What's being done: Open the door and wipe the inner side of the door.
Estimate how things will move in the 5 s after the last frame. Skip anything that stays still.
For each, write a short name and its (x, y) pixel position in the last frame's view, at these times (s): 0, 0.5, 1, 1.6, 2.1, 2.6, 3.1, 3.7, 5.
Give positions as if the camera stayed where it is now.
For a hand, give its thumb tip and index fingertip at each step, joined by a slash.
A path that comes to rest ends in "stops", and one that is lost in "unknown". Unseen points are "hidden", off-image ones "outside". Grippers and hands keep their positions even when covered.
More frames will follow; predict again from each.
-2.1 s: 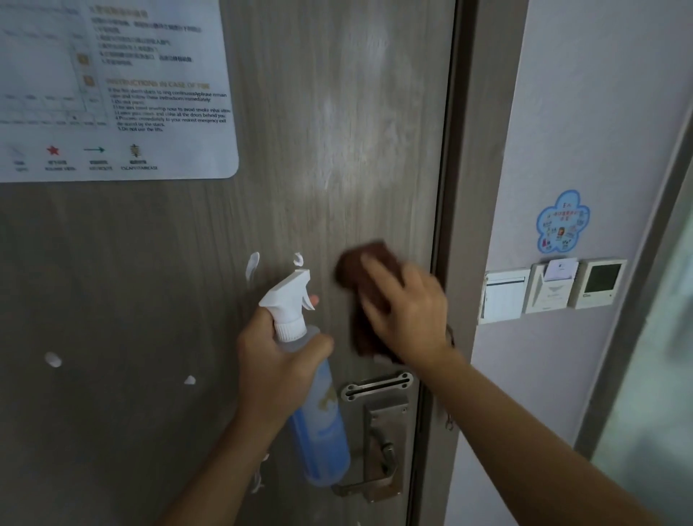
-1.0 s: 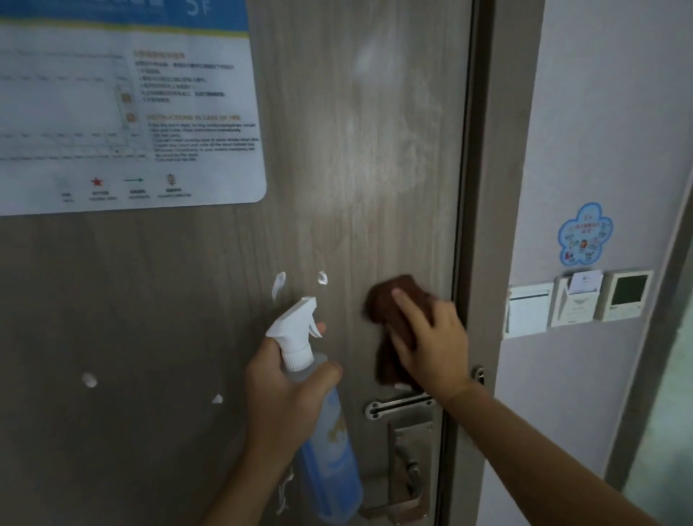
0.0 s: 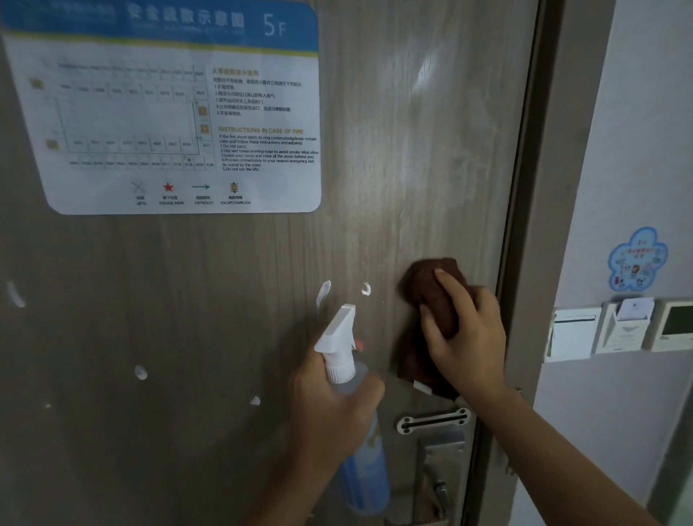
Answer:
spray bottle with blue liquid: (356, 412) (300, 415) (309, 416) (305, 414) (297, 407) (298, 414) (278, 432) (223, 506) (225, 497)
brown cleaning cloth: (433, 323) (391, 319) (378, 330) (373, 346) (413, 304) (406, 310) (418, 324) (384, 339) (362, 337)
gray-brown wooden door: (238, 298) (238, 298) (238, 298) (238, 298) (238, 298) (238, 298) (247, 290) (207, 312) (203, 312)
left hand: (371, 379)/(359, 365) (319, 377)/(304, 357) (327, 379)/(311, 358) (322, 377)/(311, 343) (316, 371)/(310, 349) (316, 375)/(310, 355) (307, 405)/(302, 370) (270, 466)/(263, 422) (259, 437)/(249, 414)
right hand: (426, 306)/(444, 272) (386, 306)/(399, 274) (374, 326)/(375, 288) (372, 349)/(362, 310) (409, 286)/(427, 254) (402, 289)/(423, 261) (414, 307)/(439, 276) (384, 319)/(407, 283) (359, 318)/(375, 276)

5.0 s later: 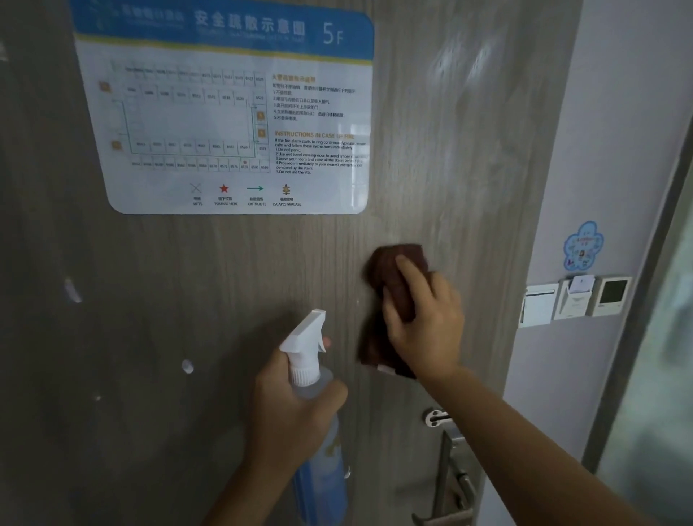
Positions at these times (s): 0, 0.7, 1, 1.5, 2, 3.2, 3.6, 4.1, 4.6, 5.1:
spray bottle with blue liquid: (316, 425) (310, 417) (312, 412) (318, 398) (319, 396) (292, 383) (299, 373) (255, 421) (213, 450) (81, 421)
brown cleaning cloth: (393, 308) (375, 342) (372, 323) (371, 326) (368, 316) (372, 334) (356, 290) (338, 294) (333, 317) (214, 285)
gray-brown wooden door: (265, 293) (258, 290) (252, 291) (251, 288) (252, 265) stops
left hand: (333, 383)/(327, 365) (329, 378)/(317, 367) (328, 371)/(316, 364) (334, 360)/(322, 353) (339, 359)/(326, 348) (311, 351)/(306, 333) (317, 341)/(308, 323) (262, 373)/(251, 350) (223, 403)/(212, 375) (97, 365)/(79, 350)
right hand: (389, 294)/(403, 260) (369, 339)/(369, 303) (366, 319)/(372, 282) (368, 326)/(369, 289) (364, 313)/(368, 276) (367, 335)/(371, 299) (348, 282)/(364, 245) (335, 292)/(334, 253) (331, 318)/(329, 278) (205, 278)/(199, 239)

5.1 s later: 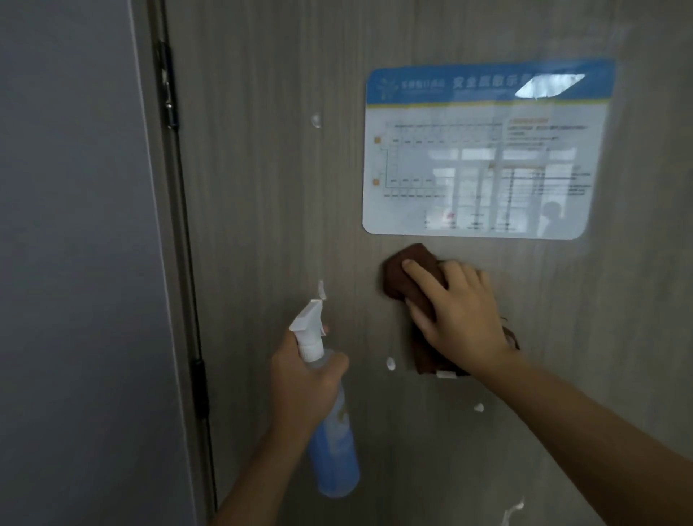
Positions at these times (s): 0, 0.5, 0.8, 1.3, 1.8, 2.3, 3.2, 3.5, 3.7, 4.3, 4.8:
spray bottle with blue liquid: (326, 403) (298, 395) (280, 391) (266, 395) (263, 377) (266, 370) (269, 227) (270, 224) (269, 233) (259, 240) (259, 247)
brown cleaning cloth: (424, 304) (399, 296) (361, 294) (349, 290) (347, 294) (346, 336) (375, 161) (379, 132) (370, 132) (336, 188) (335, 186)
left hand: (334, 359)/(327, 343) (317, 360)/(310, 347) (299, 356)/(291, 334) (288, 356)/(276, 340) (285, 340)/(278, 313) (284, 335)/(275, 313) (293, 177)/(284, 161) (291, 174)/(284, 154) (290, 184)/(286, 161) (271, 203)/(275, 177) (272, 207)/(276, 181)
right hand: (416, 296)/(415, 260) (390, 278)/(403, 246) (353, 277)/(360, 245) (340, 278)/(338, 246) (341, 287)/(337, 251) (340, 339)/(328, 302) (364, 131)/(367, 79) (364, 98)/(367, 46) (353, 99)/(356, 48) (322, 181)/(313, 142) (323, 173)/(318, 133)

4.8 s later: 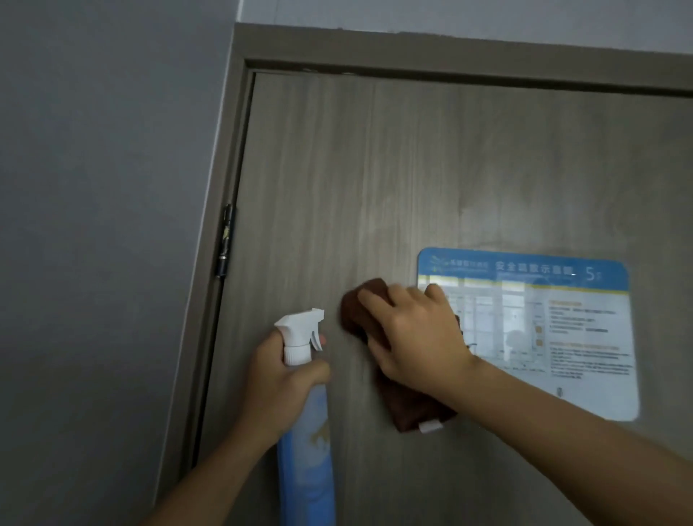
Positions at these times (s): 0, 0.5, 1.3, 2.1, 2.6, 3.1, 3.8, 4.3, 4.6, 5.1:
spray bottle with blue liquid: (304, 423) (305, 422) (302, 426) (306, 431) outside outside outside outside outside outside
brown cleaning cloth: (388, 350) (398, 296) (387, 414) (387, 482) (389, 516) (399, 502) outside outside outside outside
left hand: (325, 374)/(327, 342) (324, 376)/(324, 350) (321, 373)/(322, 343) (326, 380)/(324, 355) (317, 472)/(318, 435) (319, 500)/(316, 460) outside outside outside outside
right hand: (375, 335)/(372, 296) (388, 272)/(394, 249) (372, 411)/(359, 361) (375, 476)/(362, 433) (365, 517)/(370, 459) (372, 482)/(388, 441) (545, 508)/(560, 471) outside/(612, 517) outside/(610, 517) outside

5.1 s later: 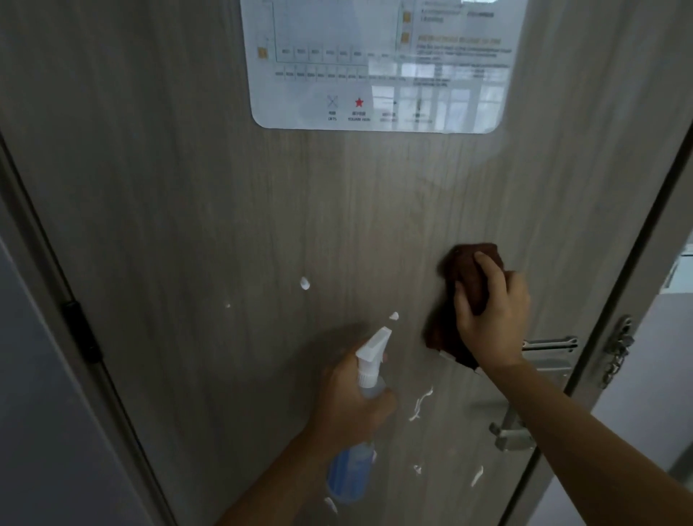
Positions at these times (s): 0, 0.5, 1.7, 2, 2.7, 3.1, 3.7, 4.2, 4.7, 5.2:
spray bottle with blue liquid: (360, 420) (370, 415) (305, 387) (305, 389) (297, 393) (276, 380) (272, 392) (230, 410) (218, 404) (213, 403)
brown cleaning cloth: (463, 303) (457, 322) (367, 367) (393, 340) (390, 330) (367, 323) (362, 297) (292, 329) (301, 333) (308, 337)
left hand: (385, 393)/(386, 368) (396, 390)/(390, 370) (324, 370)/(315, 346) (323, 370)/(314, 338) (318, 369)/(307, 352) (293, 356)/(285, 335) (297, 367)/(294, 343) (254, 383)/(243, 363) (244, 376)/(229, 354) (241, 373)/(225, 347)
right hand: (460, 286)/(481, 257) (450, 310)/(477, 278) (362, 363)/(370, 335) (393, 326)/(416, 305) (385, 337)/(414, 293) (353, 320)/(383, 282) (356, 290)/(385, 252) (288, 327)/(283, 297) (296, 327)/(293, 301) (302, 330)/(302, 301)

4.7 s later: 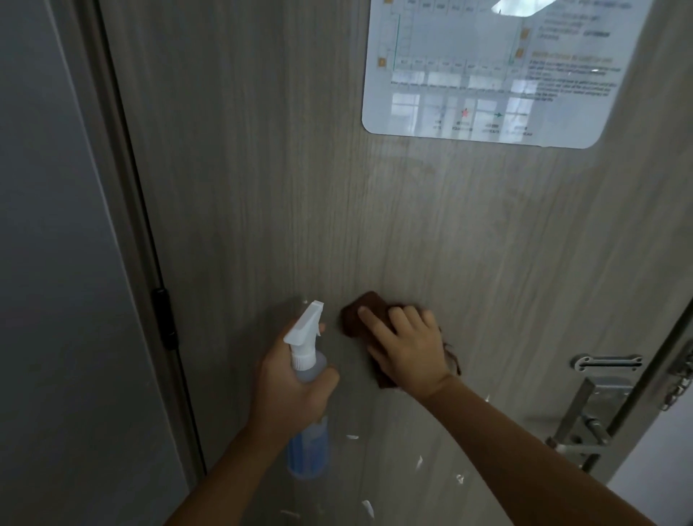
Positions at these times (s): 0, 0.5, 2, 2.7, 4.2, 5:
spray bottle with blue liquid: (307, 396) (305, 395) (321, 404) (311, 404) (257, 410) (266, 404)
brown cleaning cloth: (376, 333) (380, 337) (431, 306) (430, 291) (328, 290) (315, 341)
left hand: (325, 371)/(321, 348) (324, 368)/(320, 341) (342, 376)/(334, 352) (330, 374)/(324, 359) (270, 377)/(261, 363) (283, 368)/(275, 346)
right hand: (370, 326)/(368, 301) (374, 330)/(376, 302) (416, 325)/(448, 271) (418, 285)/(444, 256) (322, 289)/(330, 262) (309, 351)/(303, 324)

